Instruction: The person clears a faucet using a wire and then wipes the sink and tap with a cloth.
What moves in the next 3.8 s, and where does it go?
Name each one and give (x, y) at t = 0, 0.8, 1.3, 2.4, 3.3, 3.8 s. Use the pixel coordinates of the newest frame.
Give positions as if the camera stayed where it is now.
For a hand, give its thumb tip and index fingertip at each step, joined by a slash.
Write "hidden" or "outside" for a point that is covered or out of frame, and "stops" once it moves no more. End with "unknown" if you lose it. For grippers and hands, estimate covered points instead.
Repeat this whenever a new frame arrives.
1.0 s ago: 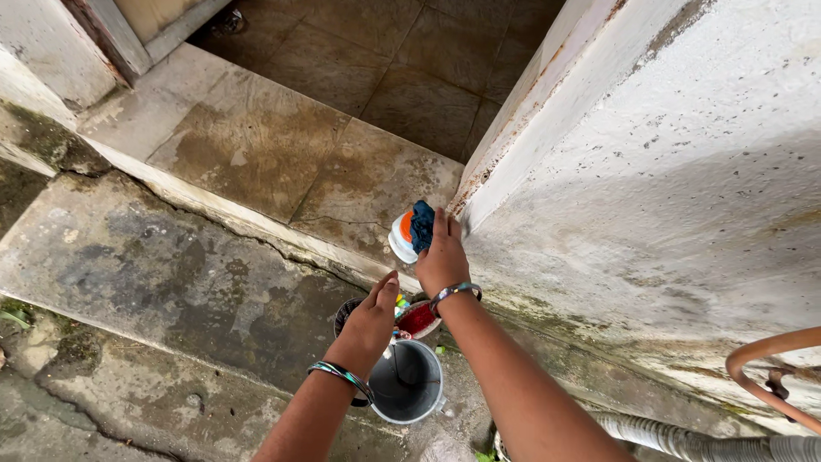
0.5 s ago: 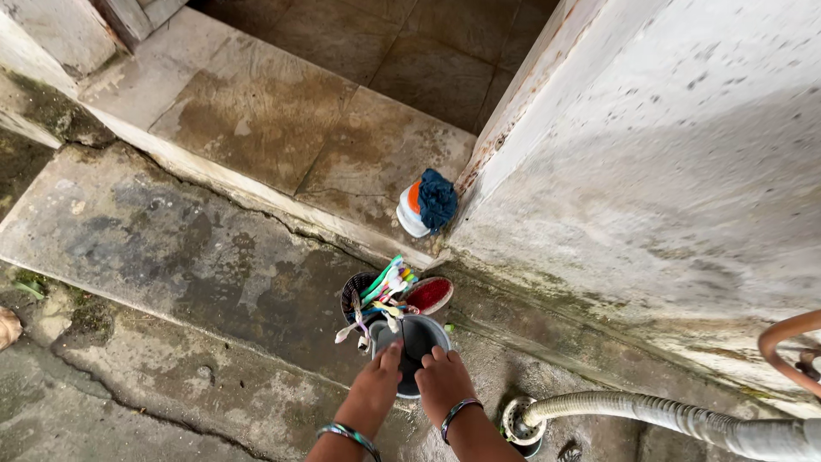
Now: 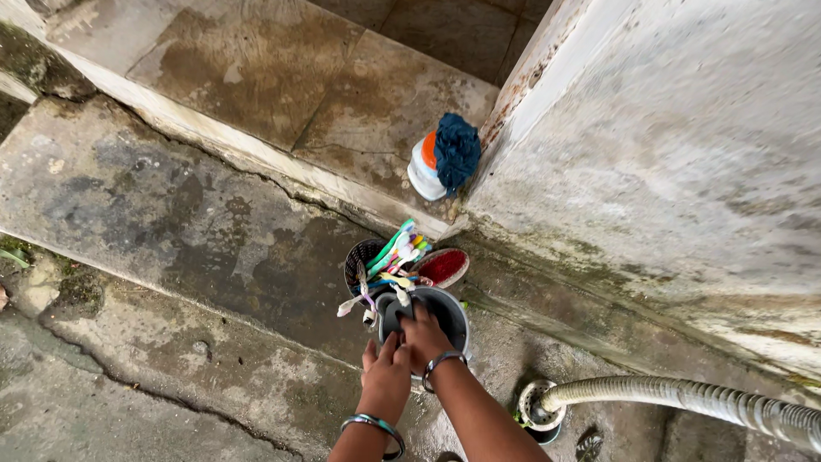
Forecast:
grey plastic mug: (427, 329) (439, 332) (461, 399) (394, 430) outside hidden
left hand: (403, 348)/(394, 335) (415, 365)/(411, 346) (441, 407)/(432, 384) (394, 434)/(381, 406) outside/(338, 406) unknown
right hand: (404, 338)/(400, 321) (433, 339)/(421, 326) (493, 341)/(482, 333) (444, 376)/(440, 360) (458, 388)/(467, 344) unknown

